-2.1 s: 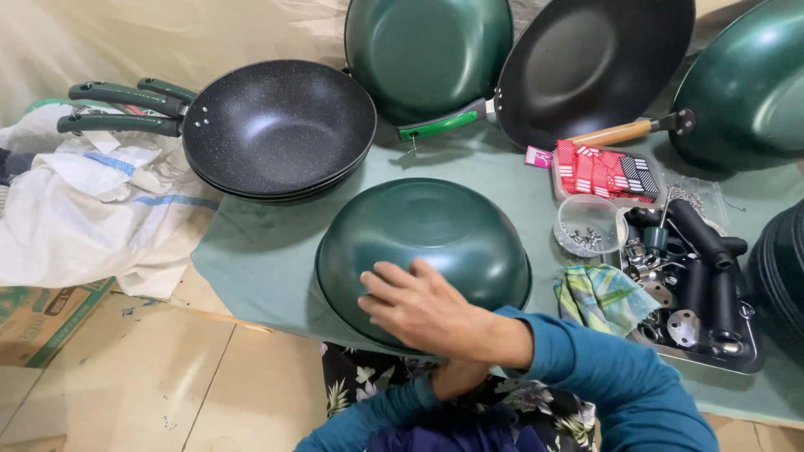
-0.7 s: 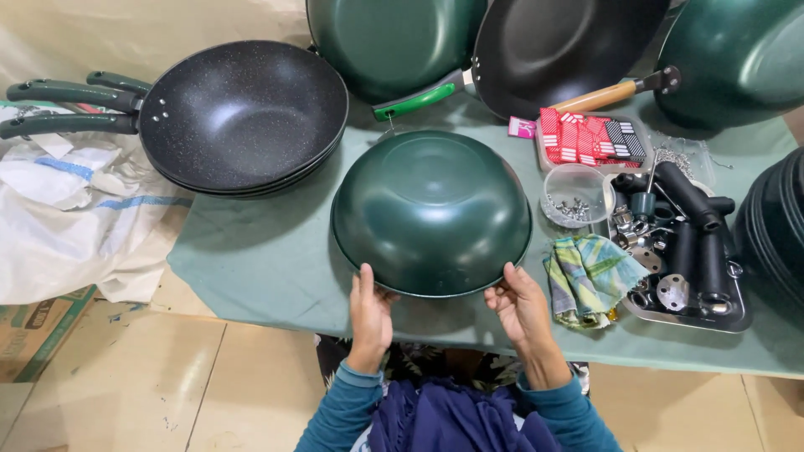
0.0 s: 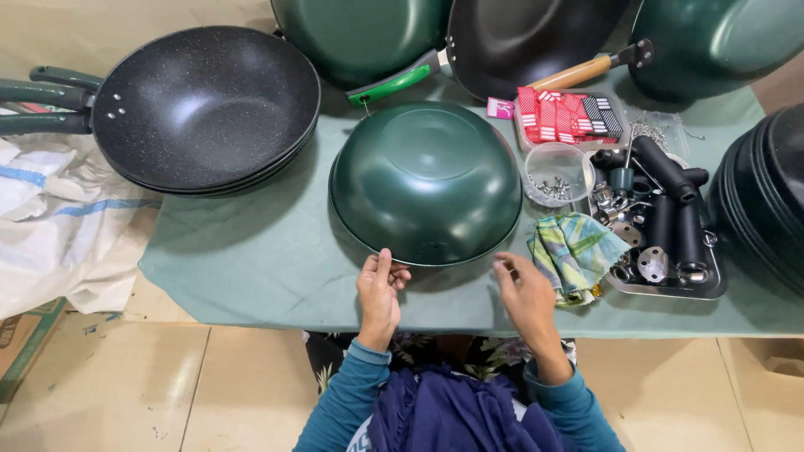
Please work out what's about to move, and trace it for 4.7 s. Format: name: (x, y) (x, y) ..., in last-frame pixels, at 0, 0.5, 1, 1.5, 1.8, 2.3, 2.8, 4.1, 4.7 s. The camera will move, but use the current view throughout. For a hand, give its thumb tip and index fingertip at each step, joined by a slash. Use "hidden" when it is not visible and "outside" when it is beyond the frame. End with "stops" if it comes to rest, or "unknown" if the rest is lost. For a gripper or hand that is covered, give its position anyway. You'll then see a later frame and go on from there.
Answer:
green patterned cloth: (574, 255) (558, 250) (525, 256) (446, 296) (453, 286) (464, 281) (464, 282) (434, 289) (437, 291)
left hand: (383, 250)/(389, 261) (387, 246)/(392, 256) (385, 245)/(390, 255) (388, 242)/(393, 252) (387, 240)/(393, 249) (389, 240)/(396, 248) (390, 239)/(395, 248) (394, 253)/(399, 256) (430, 279)/(426, 250)
right hand: (499, 264)/(498, 257) (550, 274)/(549, 252) (517, 272)/(529, 262) (450, 304)/(442, 290) (474, 287)/(463, 284) (441, 304)/(470, 279) (475, 283)/(469, 278) (444, 284)/(439, 275) (505, 272)/(501, 263)

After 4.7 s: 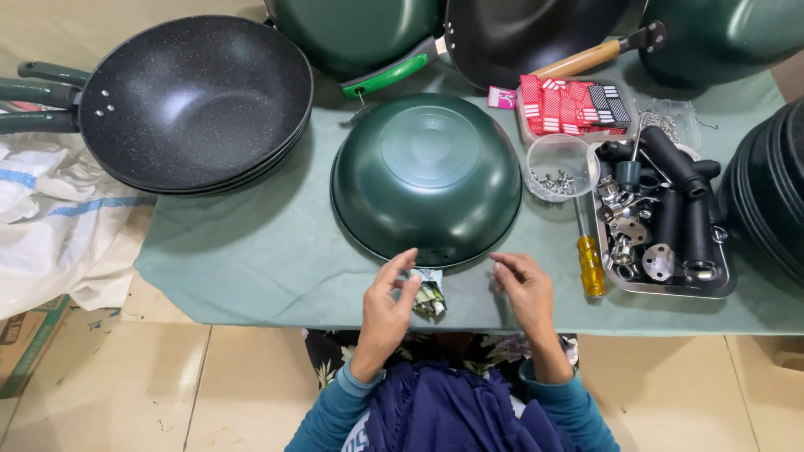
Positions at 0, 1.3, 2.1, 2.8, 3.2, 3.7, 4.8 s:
shiny metal handle bracket: hidden hidden hidden hidden hidden (680, 276) (467, 157)
black pan handle: (699, 232) (700, 226) (664, 195) (656, 200) stops
left hand: (418, 277)/(413, 247) (613, 248)/(624, 237) (611, 252)/(619, 245) (603, 258)/(619, 247) (601, 260)/(616, 248) (602, 263)/(616, 249) (437, 191)/(445, 172)
right hand: (498, 266)/(494, 256) (687, 248)/(709, 232) (647, 222)/(676, 199) (696, 257)/(707, 235) (662, 261)/(674, 255) (659, 276)/(670, 274) (483, 171)/(471, 163)

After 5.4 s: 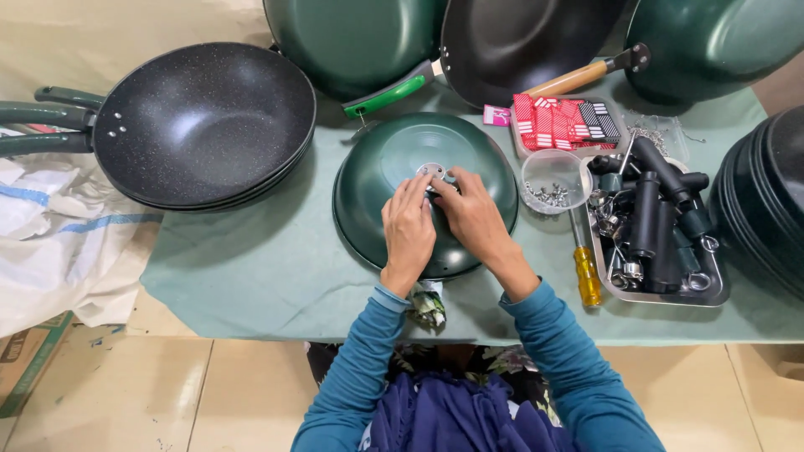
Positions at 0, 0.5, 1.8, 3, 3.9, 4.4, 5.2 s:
black pan handle: (644, 213) (644, 213) (654, 223) (664, 250) (664, 224) (648, 225) (648, 225)
black pan handle: (661, 171) (661, 171) (661, 171) (663, 156) (688, 255) stops
left hand: (429, 201)/(433, 174) (432, 202)/(435, 174) (607, 253)/(624, 239) (610, 270)/(617, 260) (606, 273)/(614, 262) (583, 270)/(590, 256) (421, 201)/(423, 183)
right hand: (435, 194)/(431, 180) (444, 210)/(448, 174) (648, 247)/(657, 221) (677, 187)/(691, 168) (661, 269)/(679, 251) (614, 244)/(624, 227) (432, 209)/(431, 184)

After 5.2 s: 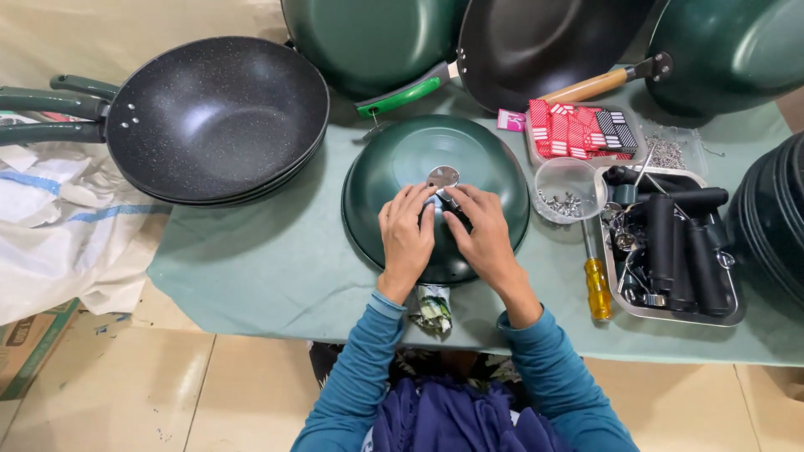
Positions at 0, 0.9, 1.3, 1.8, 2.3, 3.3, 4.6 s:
left hand: (434, 203)/(437, 186) (554, 225)/(561, 206) (545, 224)/(548, 206) (546, 229)/(549, 205) (547, 208)/(558, 189) (554, 199)/(565, 180) (542, 194)/(554, 173)
right hand: (445, 212)/(445, 187) (564, 201)/(550, 193) (542, 204)/(547, 200) (544, 197)/(550, 200) (571, 189)/(570, 177) (594, 187)/(576, 172) (549, 195)/(554, 197)

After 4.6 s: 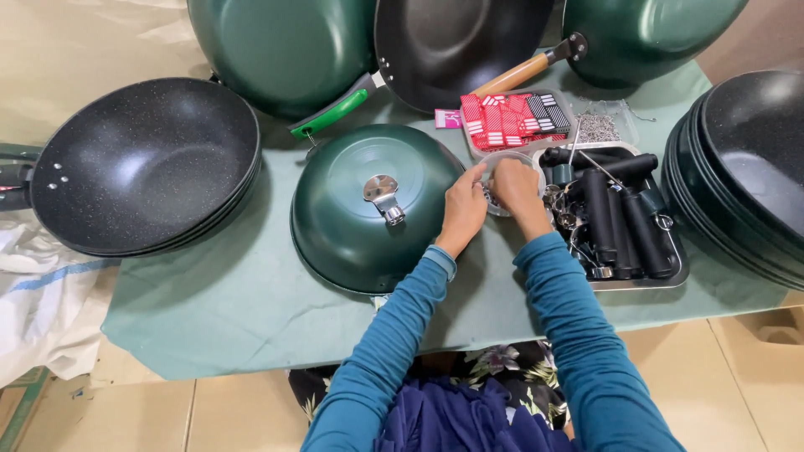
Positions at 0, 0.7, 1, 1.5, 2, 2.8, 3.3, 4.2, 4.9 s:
green wok without handle: (381, 210) (381, 210) (381, 210) (381, 210) (375, 203) (354, 222) (357, 218) stops
shiny metal handle bracket: (383, 198) (383, 198) (383, 198) (383, 198) (388, 197) (423, 296) (395, 301) (386, 300) (387, 299)
small metal screws: hidden (504, 177) (482, 189) hidden hidden hidden hidden hidden hidden
left hand: (477, 183)/(486, 161) (372, 223)/(381, 202) (354, 257)/(362, 240) (351, 298)/(354, 283) (370, 293)/(359, 278) (370, 292)/(391, 292) (384, 295)/(400, 295) (399, 285)/(396, 273) (393, 282)/(389, 276)
right hand: (495, 182)/(501, 182) (516, 162)/(508, 161) (491, 170)/(478, 169) (441, 194)/(430, 182) (404, 221)/(399, 208) (449, 329)/(442, 316) (419, 333)/(410, 320) (401, 330)/(395, 318) (497, 273)/(490, 257)

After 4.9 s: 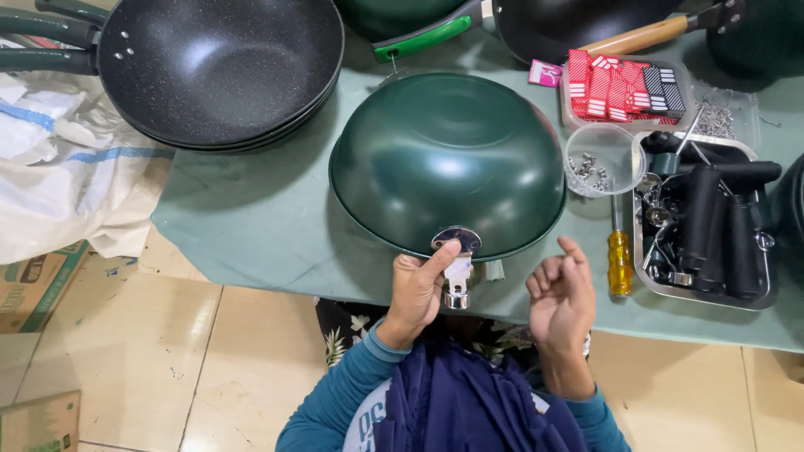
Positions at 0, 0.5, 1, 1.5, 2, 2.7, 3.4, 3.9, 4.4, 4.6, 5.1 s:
shiny metal handle bracket: (457, 264) (456, 262) (457, 261) (459, 261) (453, 259) (445, 258) (442, 256) (445, 254) (446, 254) (447, 257) (455, 258)
small metal screws: hidden hidden (540, 256) (542, 258) (520, 249) hidden hidden hidden hidden hidden hidden
left hand: (458, 245)/(455, 238) (457, 245)/(455, 234) (456, 245)/(455, 236) (458, 244)/(458, 232) (454, 242)/(452, 230) (447, 240)/(444, 230) (445, 237)/(440, 223) (448, 237)/(442, 226) (448, 239)/(445, 233) (451, 240)/(446, 233) (459, 243)/(454, 231)
right hand: (570, 260)/(565, 241) (546, 266)/(548, 229) (551, 256)/(543, 242) (566, 248)/(544, 248) (528, 246)/(528, 239) (471, 213)/(465, 216) (462, 235)/(455, 225) (478, 275)/(471, 269) (485, 235)/(477, 232) (493, 233)/(486, 231) (546, 242)/(536, 241)

